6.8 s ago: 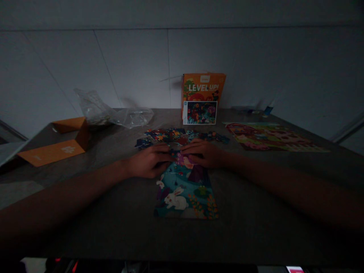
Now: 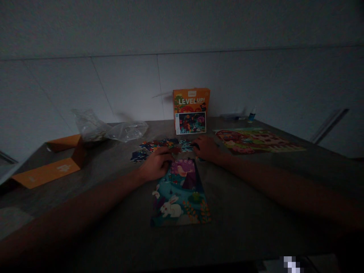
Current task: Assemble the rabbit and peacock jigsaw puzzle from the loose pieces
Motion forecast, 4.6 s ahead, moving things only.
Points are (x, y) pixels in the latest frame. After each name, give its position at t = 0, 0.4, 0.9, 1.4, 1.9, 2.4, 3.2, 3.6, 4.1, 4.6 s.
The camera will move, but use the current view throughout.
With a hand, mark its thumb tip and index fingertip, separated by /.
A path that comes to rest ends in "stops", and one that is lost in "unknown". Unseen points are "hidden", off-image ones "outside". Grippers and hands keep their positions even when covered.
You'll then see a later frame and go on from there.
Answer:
dark puzzle piece with purple edge: (194, 146) (194, 145) (171, 165) (166, 167) (167, 167) (166, 166) (167, 164) hidden hidden hidden
left hand: (165, 162)/(175, 163) (165, 167)/(166, 176) (158, 171)/(168, 175) (151, 174)/(166, 180) (153, 174)/(167, 180) (153, 173)/(166, 176) (154, 164)/(160, 156) (157, 179)/(169, 176) stops
right hand: (195, 148)/(192, 145) (191, 144)/(191, 145) (178, 179)/(171, 181) (179, 176)/(169, 181) (179, 176)/(168, 179) (178, 173)/(172, 172) (185, 159)/(180, 156) (184, 161)/(179, 162) (194, 147)/(194, 145) (193, 148)/(190, 143)

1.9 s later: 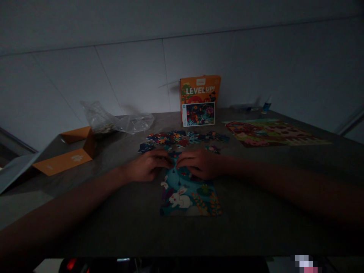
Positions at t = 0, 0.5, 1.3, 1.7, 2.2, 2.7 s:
left hand: (161, 166)/(175, 172) (161, 165)/(174, 168) (161, 156)/(168, 148) (165, 170)/(177, 168) stops
right hand: (187, 168)/(176, 170) (186, 165)/(180, 164) (193, 151)/(187, 148) (192, 153)/(186, 154) (201, 140)/(202, 137) (201, 140)/(198, 136)

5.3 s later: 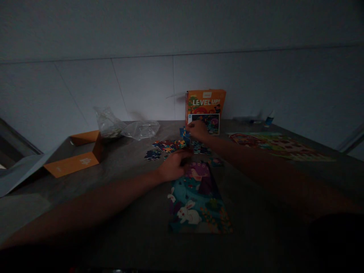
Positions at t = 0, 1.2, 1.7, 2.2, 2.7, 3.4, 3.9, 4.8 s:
blue puzzle piece with pink edge: (185, 133) (189, 153) (189, 152) (191, 151) (191, 149) (189, 155) (188, 158) (189, 159)
left hand: (186, 165)/(196, 159) (184, 150)/(184, 153) (183, 150)/(181, 142) (185, 150)/(183, 141) (184, 151)/(186, 146) (184, 158)/(188, 151) (184, 159)/(192, 159) (179, 162)/(191, 166)
right hand: (187, 129)/(186, 130) (195, 157)/(196, 156) (195, 155)/(190, 146) (197, 152)/(191, 144) (197, 150)/(192, 143) (196, 157)/(190, 150) (195, 157)/(190, 150) (195, 158)/(188, 153)

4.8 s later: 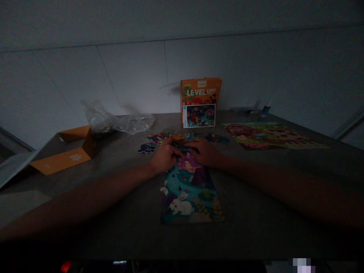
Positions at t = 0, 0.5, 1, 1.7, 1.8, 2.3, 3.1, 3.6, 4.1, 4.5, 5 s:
dark blue patterned puzzle piece: hidden hidden hidden hidden hidden hidden (198, 138) (188, 148) (186, 148) (180, 143) (165, 141)
left hand: (173, 155)/(186, 158) (174, 155)/(187, 157) (173, 156)/(188, 159) (175, 157)/(183, 163) (175, 156)/(183, 163) (176, 157)/(183, 160) (178, 154)/(188, 145) (183, 151)/(189, 143) (182, 151)/(187, 144) (173, 143)/(177, 135) (167, 143)/(166, 135)
right hand: (190, 150)/(183, 146) (190, 151)/(184, 149) (192, 153)/(187, 156) unknown

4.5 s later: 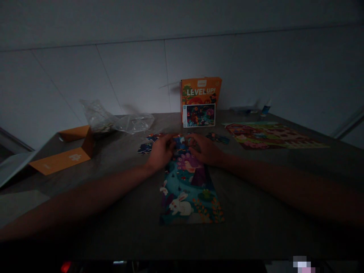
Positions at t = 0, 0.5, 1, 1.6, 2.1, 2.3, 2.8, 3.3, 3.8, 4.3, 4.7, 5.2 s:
dark blue patterned puzzle piece: (180, 143) (165, 141) hidden hidden hidden hidden hidden hidden hidden hidden hidden hidden
puzzle piece with light blue pattern: hidden (192, 138) (192, 138) (192, 138) (192, 138) (192, 138) (192, 139) (194, 142) (186, 151) (185, 150) (181, 144) (171, 142)
left hand: (172, 143)/(177, 135) (166, 143)/(166, 135) unknown
right hand: (190, 149)/(184, 139) (196, 144)/(194, 135) (197, 144)/(200, 141) (196, 145)/(196, 144) (197, 144)/(196, 143) (197, 144)/(196, 142) (195, 144)/(197, 142) (197, 141)/(193, 135) (191, 145)/(185, 140) (193, 142)/(186, 141) (195, 141)/(188, 141) (217, 137)/(219, 134)

